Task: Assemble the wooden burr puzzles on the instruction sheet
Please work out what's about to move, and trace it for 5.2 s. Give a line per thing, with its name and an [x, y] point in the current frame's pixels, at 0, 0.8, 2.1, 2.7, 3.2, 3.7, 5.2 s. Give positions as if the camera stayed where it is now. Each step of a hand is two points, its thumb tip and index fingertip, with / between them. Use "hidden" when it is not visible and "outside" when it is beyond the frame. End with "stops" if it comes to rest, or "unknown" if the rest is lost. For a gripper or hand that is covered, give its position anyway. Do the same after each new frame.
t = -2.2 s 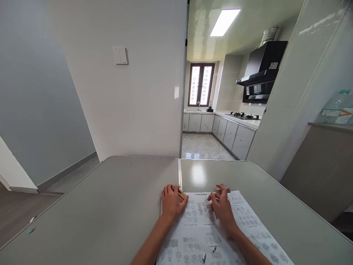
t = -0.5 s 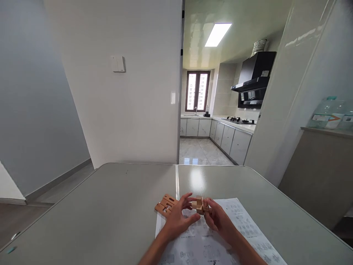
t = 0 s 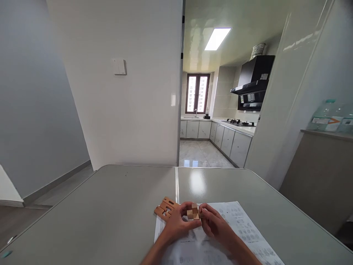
left hand: [201, 225]/[199, 209] [200, 227]/[196, 206] [200, 223]/[195, 206] [197, 208]/[199, 219] [189, 198]/[190, 204] [193, 202]/[192, 195] [197, 205]/[197, 198]
right hand: [203, 208]/[202, 215] [196, 215]/[191, 219] [196, 217]/[200, 219] [195, 219]/[195, 209] [199, 213]/[199, 209] [196, 226]/[196, 218] [199, 211]/[201, 221]

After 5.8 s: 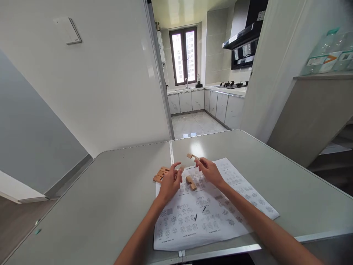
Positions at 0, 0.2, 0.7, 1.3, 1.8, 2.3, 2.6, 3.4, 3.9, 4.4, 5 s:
light wooden burr puzzle: [191, 183] [191, 183] [193, 180] [188, 183] [183, 193] [161, 195] [159, 194] [150, 200] stops
left hand: [182, 170]/[183, 165] [180, 177]/[181, 171] [185, 190]/[186, 176] [185, 201]/[185, 178] [187, 205]/[186, 188] [165, 202]/[162, 189] [165, 199]/[160, 188] [151, 229]/[149, 221] [152, 232]/[152, 227] stops
right hand: [196, 159]/[197, 167] [194, 164]/[198, 173] [202, 181]/[202, 183] [197, 189]/[196, 188] [201, 201]/[198, 201] [212, 206]/[209, 211] [213, 206]/[205, 208] [210, 217]/[207, 217] [210, 220]/[208, 219] stops

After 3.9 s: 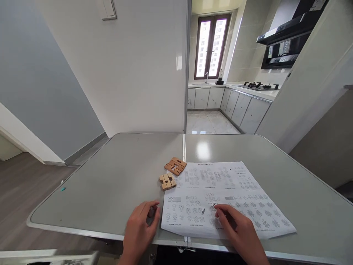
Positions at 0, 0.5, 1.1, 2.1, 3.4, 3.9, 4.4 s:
brown wooden slat with a closed slot: [179, 162] [179, 162] [179, 162] [179, 162] [184, 163] [211, 189] [216, 193]
brown notched wooden slat: [176, 166] [176, 166] [176, 166] [176, 166] hidden hidden [206, 191]
brown notched wooden slat: [172, 170] [172, 170] [172, 170] [172, 170] hidden hidden [199, 194]
left hand: [160, 209]/[159, 206] [160, 210]/[159, 207] [160, 210]/[159, 206] [159, 210]/[159, 207] [187, 167]/[182, 160] [212, 200]/[212, 181] [209, 211]/[209, 178]
right hand: [218, 212]/[215, 211] [218, 212]/[214, 211] [218, 213]/[214, 211] [218, 212]/[214, 211] [216, 211]/[213, 210] [216, 211]/[213, 210] [220, 205]/[217, 204]

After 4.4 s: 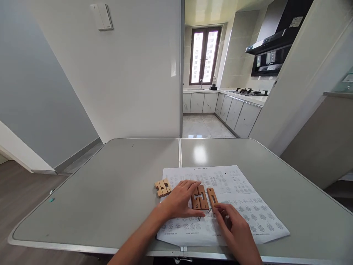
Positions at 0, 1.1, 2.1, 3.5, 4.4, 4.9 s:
brown wooden slat with a closed slot: [213, 199] [200, 199] [214, 197] [222, 193] [213, 193] [205, 195]
brown notched wooden slat: [203, 197] hidden [205, 201] [207, 192] [204, 194] [210, 192]
brown notched wooden slat: [196, 200] hidden hidden [203, 204] stops
left hand: [206, 219]/[205, 184] [207, 215]/[207, 184] [203, 194]/[204, 196] [202, 193]/[204, 196] [202, 194]/[204, 198] [204, 193]/[205, 200]
right hand: [217, 212]/[214, 211] [203, 205]/[200, 212] [218, 200]/[211, 209] [221, 201]/[222, 189] [214, 208]/[216, 188] [207, 208]/[207, 189]

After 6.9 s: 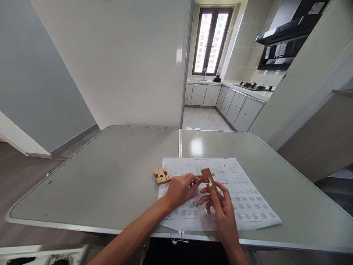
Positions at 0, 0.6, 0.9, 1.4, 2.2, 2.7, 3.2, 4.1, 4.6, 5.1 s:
brown wooden slat with a closed slot: [205, 177] [210, 180] [210, 182] [202, 184] [201, 183] [202, 185] [204, 184] [210, 182] [212, 185] [226, 170]
brown notched wooden slat: [201, 179] [207, 183] [206, 184] [198, 189] [196, 189] [197, 191] [201, 190] [209, 184] [212, 185] [226, 170]
brown notched wooden slat: [210, 182] [206, 183] [206, 185] [197, 188] [195, 188] [195, 188] [199, 185] [207, 183] [210, 184] [226, 170]
left hand: [200, 182]/[198, 182] [200, 186]/[201, 186] [199, 187]/[199, 186] [196, 195]/[207, 180] [195, 195]/[203, 183] [197, 195]/[200, 194] [203, 205]/[206, 178] [202, 184]/[198, 194] [205, 189]/[198, 198] [206, 197]/[203, 200]
right hand: [213, 190]/[212, 184] [209, 192]/[203, 190] [208, 193]/[201, 193] [202, 196]/[195, 196] [200, 196]/[194, 197] [200, 196]/[194, 197] [205, 192]/[200, 193] [210, 192]/[204, 190] [214, 193]/[211, 190] [233, 172]/[230, 175]

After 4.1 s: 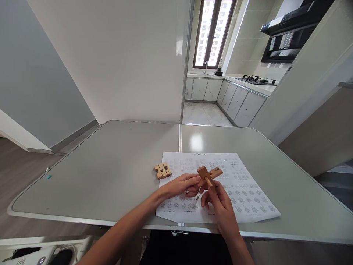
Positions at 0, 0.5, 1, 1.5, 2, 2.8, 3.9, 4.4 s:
light wooden burr puzzle: [163, 171] [163, 171] [163, 171] [163, 171] [163, 171] [164, 170] [187, 164] [189, 165]
brown wooden slat with a closed slot: [210, 177] [212, 180] [226, 164] [233, 154] [232, 156] [235, 156] stops
brown notched wooden slat: [209, 179] [212, 180] [226, 164] [233, 154] [232, 156] [235, 156] stops
brown notched wooden slat: [207, 177] [211, 178] [226, 164] [233, 154] [232, 156] [235, 156] stops
left hand: [203, 178]/[198, 188] [205, 183]/[198, 192] [207, 191]/[203, 194] [206, 195]/[202, 195] [207, 197]/[204, 195] [169, 178]/[165, 162] [192, 172]/[190, 158] [194, 175]/[191, 160]
right hand: [210, 187]/[205, 184] [214, 187]/[211, 184] [234, 166]/[230, 169] [239, 156]/[238, 158] [239, 156]/[239, 158] [196, 156]/[194, 157] [195, 160]/[192, 158] [196, 160]/[194, 158]

